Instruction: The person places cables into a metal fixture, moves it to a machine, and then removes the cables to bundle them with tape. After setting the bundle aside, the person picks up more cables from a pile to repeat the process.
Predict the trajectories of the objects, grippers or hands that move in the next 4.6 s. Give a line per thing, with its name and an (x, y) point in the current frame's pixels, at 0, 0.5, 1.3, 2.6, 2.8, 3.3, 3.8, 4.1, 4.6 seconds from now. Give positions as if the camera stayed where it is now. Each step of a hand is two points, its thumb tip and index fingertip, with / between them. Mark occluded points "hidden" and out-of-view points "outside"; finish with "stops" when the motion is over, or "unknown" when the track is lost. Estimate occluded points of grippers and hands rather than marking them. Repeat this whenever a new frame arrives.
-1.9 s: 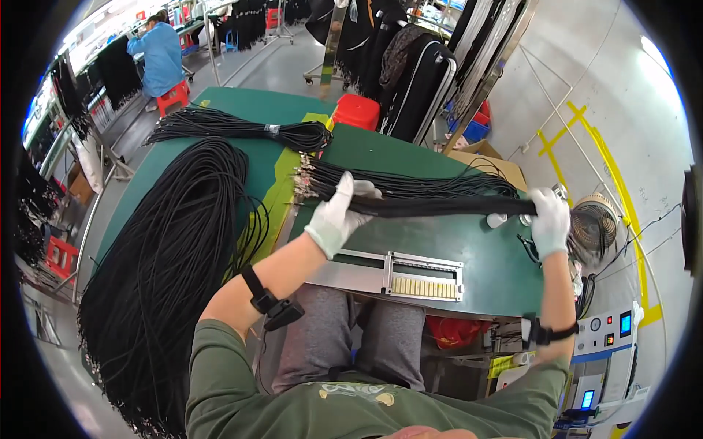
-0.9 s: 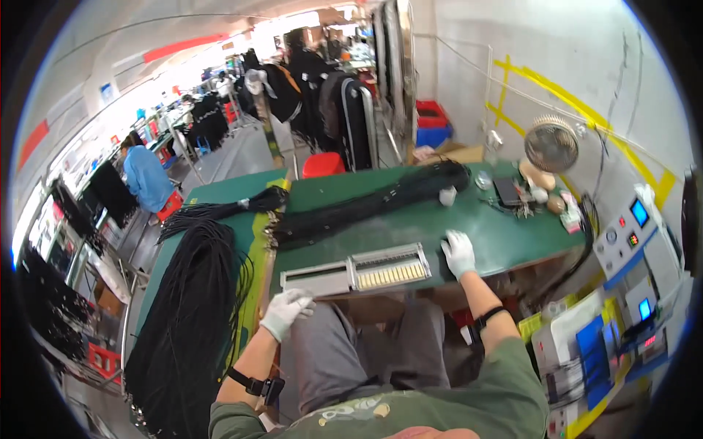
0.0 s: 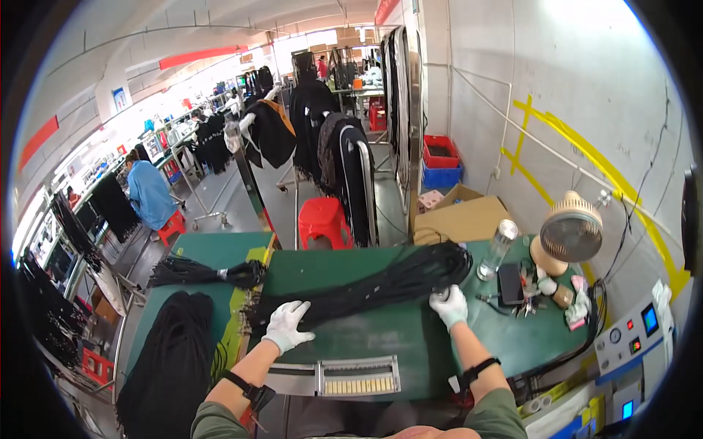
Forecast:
thick bundle of black cables: (360, 294) (356, 300) (358, 309) (353, 312) (354, 310) (351, 324) (346, 325) (347, 314) (347, 314)
roll of clear tape: (442, 294) (453, 327) (418, 335) (438, 319) (439, 301) (442, 321) (446, 292) (422, 291) (436, 287)
left hand: (310, 337)/(305, 306) (300, 329)/(309, 296) (301, 326)/(304, 315) (401, 274)/(387, 259) (424, 299)/(413, 273) (419, 327)/(412, 284) (419, 327)/(413, 292) (423, 313)/(415, 305) (401, 309)/(403, 308)
right hand: (432, 299)/(446, 294) (450, 324)/(458, 312) (418, 334)/(421, 330) (443, 315)/(437, 317) (444, 299)/(438, 305) (437, 321)/(441, 308) (449, 299)/(443, 292) (425, 303)/(425, 289) (447, 283)/(426, 289)

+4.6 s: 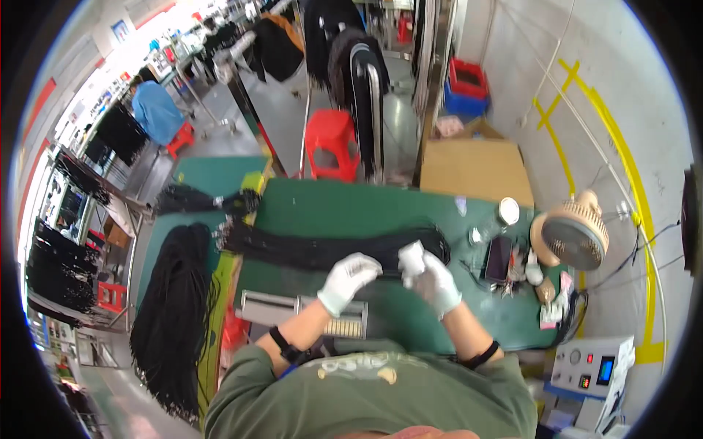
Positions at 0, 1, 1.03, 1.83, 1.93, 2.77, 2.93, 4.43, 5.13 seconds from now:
roll of clear tape: (411, 259) (399, 272) (399, 272) (412, 287) (421, 277) (401, 239) (405, 255) (413, 268) (400, 281)
left hand: (373, 271)/(376, 268) (384, 280)/(382, 275) (383, 279)/(382, 274) (390, 302)/(394, 300) (380, 306)/(382, 304) (389, 273)/(392, 271) (387, 271)/(391, 269) (385, 282)/(388, 279) (405, 252)/(410, 250)
right hand: (425, 254)/(405, 251) (409, 274)/(394, 259) (409, 273)/(394, 259) (425, 274)/(411, 267) (431, 270)/(415, 265) (395, 245)/(405, 234) (397, 256)/(407, 253) (413, 260)/(406, 266) (420, 265)/(413, 265)

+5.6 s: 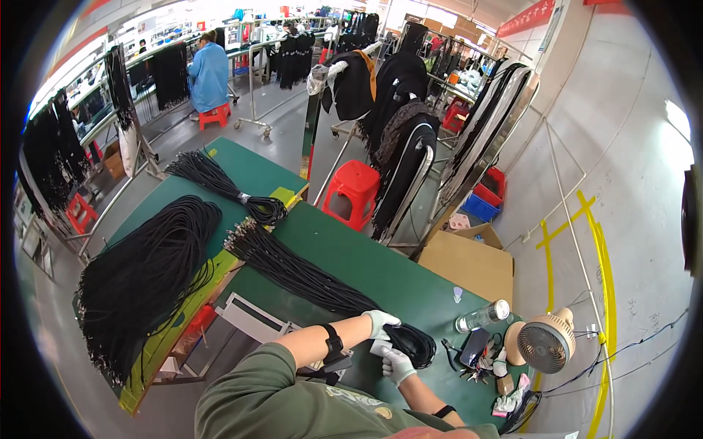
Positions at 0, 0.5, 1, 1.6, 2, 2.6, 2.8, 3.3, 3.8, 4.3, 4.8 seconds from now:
thick bundle of black cables: (324, 290) (331, 295) (334, 300) (329, 301) (337, 299) (337, 298) (341, 297) (333, 300) (337, 300) (343, 298) (348, 294)
roll of clear tape: (380, 347) (402, 342) (399, 339) (396, 327) (406, 328) (381, 350) (383, 349) (395, 338) (386, 342) (372, 355) (371, 360)
left hand: (396, 320)/(396, 321) (393, 332)/(399, 331) (384, 335)/(387, 335) (382, 343)/(384, 343) (390, 341)/(391, 329) (390, 338)/(388, 344) (390, 334)/(392, 342) (382, 331)/(388, 336) (378, 355)/(384, 343) (388, 352)/(380, 354) (386, 350)/(385, 357)
right hand: (385, 348)/(384, 351) (405, 338)/(406, 349) (395, 349)/(405, 331) (386, 335)/(397, 319) (402, 329)/(403, 319) (387, 348)/(393, 339) (384, 355)/(391, 340) (386, 354)/(390, 337) (381, 337)/(382, 337) (381, 339)/(393, 333) (380, 333)/(394, 327)

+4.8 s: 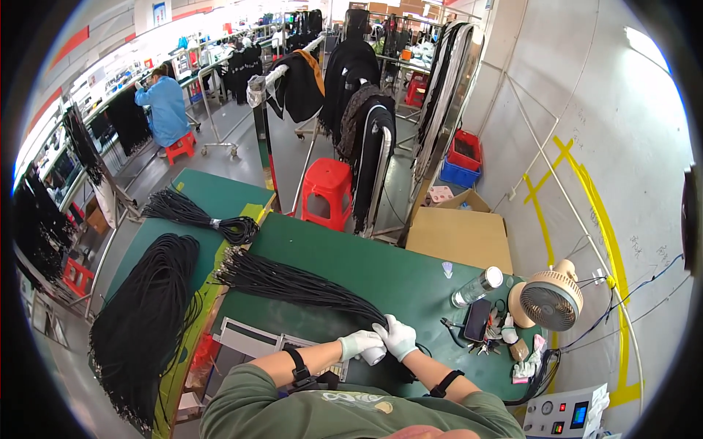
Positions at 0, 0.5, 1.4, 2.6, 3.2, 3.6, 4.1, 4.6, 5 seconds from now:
thick bundle of black cables: (331, 294) (329, 294) (323, 295) (184, 214) (192, 215) stops
roll of clear tape: (372, 353) (368, 315) (413, 298) stops
left hand: (382, 341)/(384, 349) (370, 306)/(377, 304) (318, 317)/(322, 312) (138, 249)/(144, 238) (254, 345)/(259, 324) (263, 353)/(262, 331) (259, 353)/(261, 331) (268, 342)/(268, 321) (276, 326)/(277, 314)
right hand: (373, 326)/(386, 316) (383, 315)/(387, 302) (370, 333)/(381, 313) (225, 227)/(222, 211) (250, 315)/(246, 301) (318, 412)/(315, 415) (278, 407)/(277, 406) (303, 391)/(300, 386) (300, 394)/(299, 380)

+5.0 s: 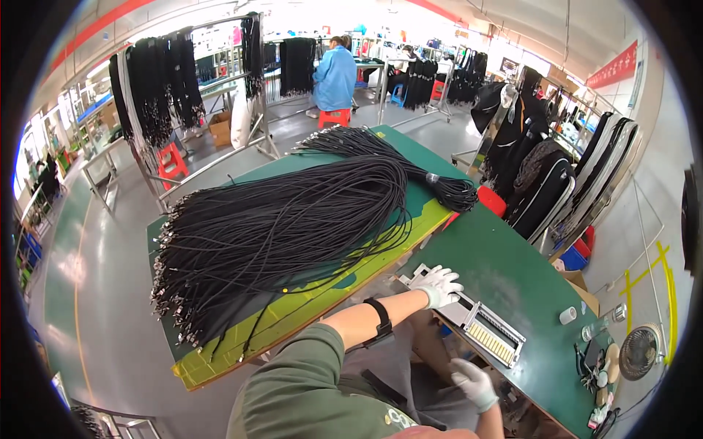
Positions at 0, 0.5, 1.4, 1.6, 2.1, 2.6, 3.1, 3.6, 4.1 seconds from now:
slotted metal fixture: (468, 316) (466, 316) (452, 313) (453, 319) (450, 318) stops
left hand: (457, 299)/(459, 289) (453, 295)/(453, 290) (362, 228)/(355, 220) (380, 224)/(369, 210) (389, 200)/(372, 187) (373, 186)/(376, 189) (371, 186)/(373, 188) (389, 202)/(375, 195) (375, 187)/(370, 187)
right hand: (452, 378)/(454, 363) (491, 348)/(504, 334) (493, 314)/(495, 298) (494, 318)/(498, 302) stops

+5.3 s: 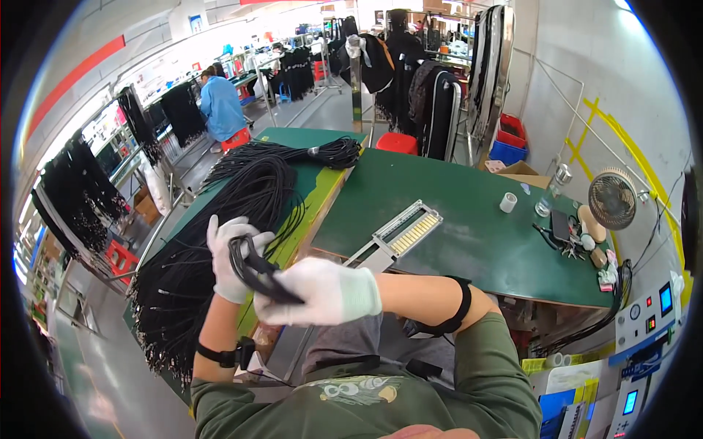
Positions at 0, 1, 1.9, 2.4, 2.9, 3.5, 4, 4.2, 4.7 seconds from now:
slotted metal fixture: (382, 248) (382, 248) (388, 259) (397, 265) stops
small looped bunch of black cables: (255, 280) (475, 262) (490, 261) (489, 256) (485, 249) stops
left hand: (261, 249)/(266, 237) (391, 240)/(391, 236) (366, 268)/(368, 246) (378, 272)/(375, 249) (393, 257)/(390, 250) (393, 259)/(390, 259) (388, 251)/(386, 251) (383, 248)/(383, 244) (404, 266)/(407, 259)
right hand: (270, 322)/(273, 300) (571, 251)/(581, 244) (448, 254)/(451, 241) (438, 243)/(441, 238) (430, 256)/(434, 249) (405, 266)/(408, 256) (420, 262)/(423, 261) stops

